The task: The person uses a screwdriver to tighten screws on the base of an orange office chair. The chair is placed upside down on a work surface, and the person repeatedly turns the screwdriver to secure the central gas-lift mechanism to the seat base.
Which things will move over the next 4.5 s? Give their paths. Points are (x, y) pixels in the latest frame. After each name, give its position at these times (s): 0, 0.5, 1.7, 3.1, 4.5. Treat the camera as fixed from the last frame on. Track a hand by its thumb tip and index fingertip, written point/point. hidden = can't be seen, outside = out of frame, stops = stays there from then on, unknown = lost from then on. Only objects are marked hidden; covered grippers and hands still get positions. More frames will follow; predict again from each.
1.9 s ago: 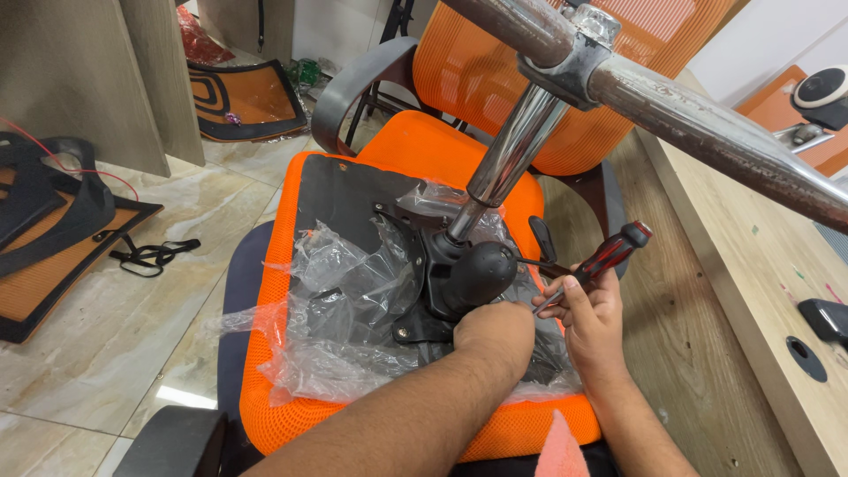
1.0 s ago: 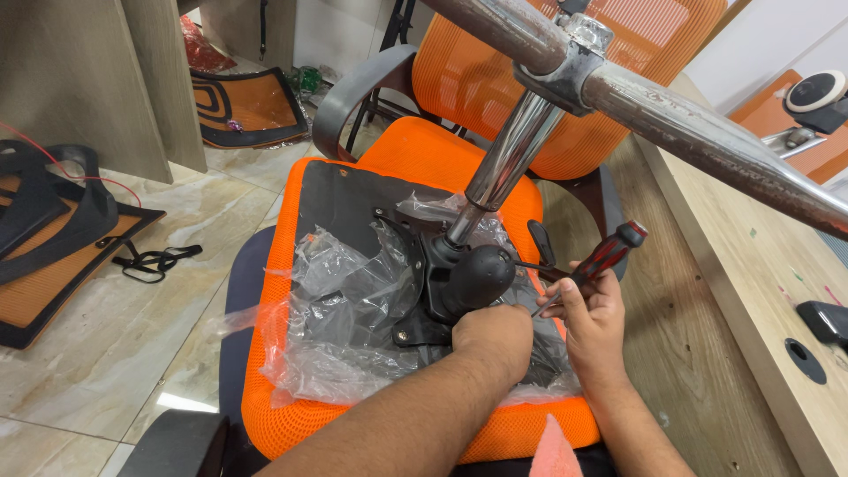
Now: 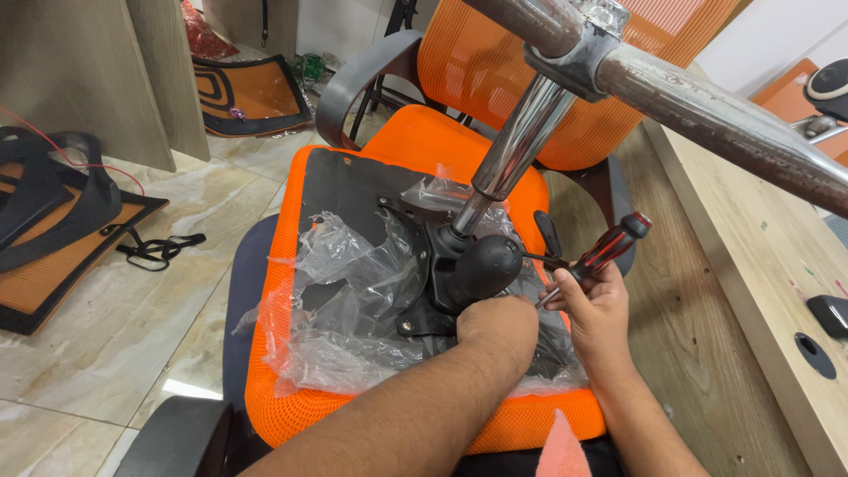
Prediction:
red and black screwdriver: (596, 258) (582, 249) (612, 279) (601, 263) (577, 244)
right hand: (562, 273)/(573, 262) (557, 265)/(564, 256) (576, 270)/(600, 262) (576, 267)/(576, 263) (562, 273)/(560, 239)

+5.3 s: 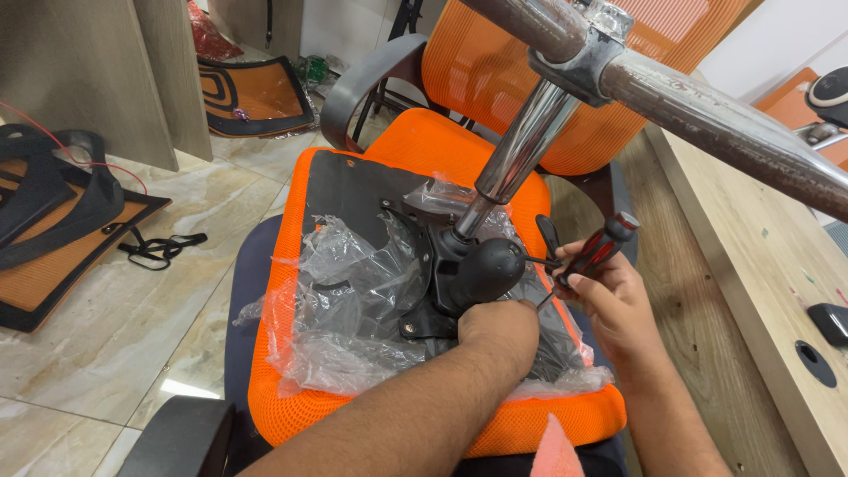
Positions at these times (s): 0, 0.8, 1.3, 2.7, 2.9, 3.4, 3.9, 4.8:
red and black screwdriver: (588, 258) (597, 264) (597, 263) (604, 271) (596, 264) (596, 264) (594, 262) (609, 276)
right hand: (570, 277)/(575, 251) (562, 266)/(578, 250) (566, 265)/(581, 259) (578, 268)/(588, 263) (577, 281)/(584, 256) (577, 286)/(573, 260) (571, 282)/(570, 259) (582, 276)/(583, 268)

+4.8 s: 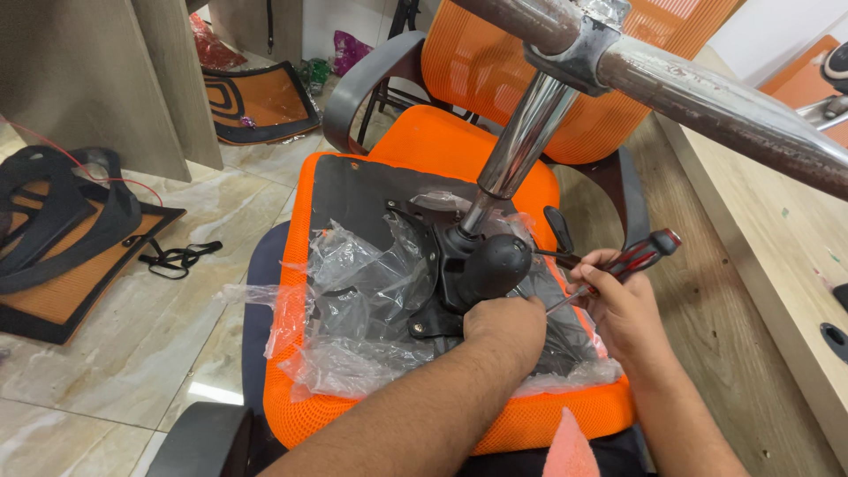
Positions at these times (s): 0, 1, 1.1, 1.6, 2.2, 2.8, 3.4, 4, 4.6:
red and black screwdriver: (616, 269) (605, 268) (598, 265) (604, 276) (607, 282) (598, 270) (594, 267) (600, 274) (606, 279)
right hand: (589, 270)/(590, 261) (577, 269)/(571, 274) (584, 277)/(574, 268) (574, 282)/(567, 273) (593, 277)/(588, 266) (584, 282)/(583, 268) (579, 286)/(570, 268) (569, 281)/(575, 277) (574, 273)/(577, 282)

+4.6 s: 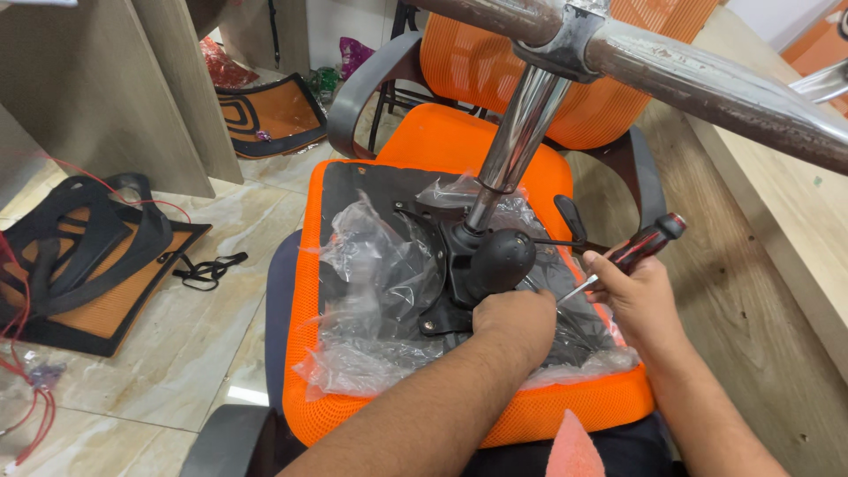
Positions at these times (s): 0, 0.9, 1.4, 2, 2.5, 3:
right hand: (590, 254)/(594, 263) (590, 278)/(588, 262) (594, 266)/(585, 251) (576, 273)/(578, 262) (583, 270)/(579, 264) (594, 274)/(584, 257)

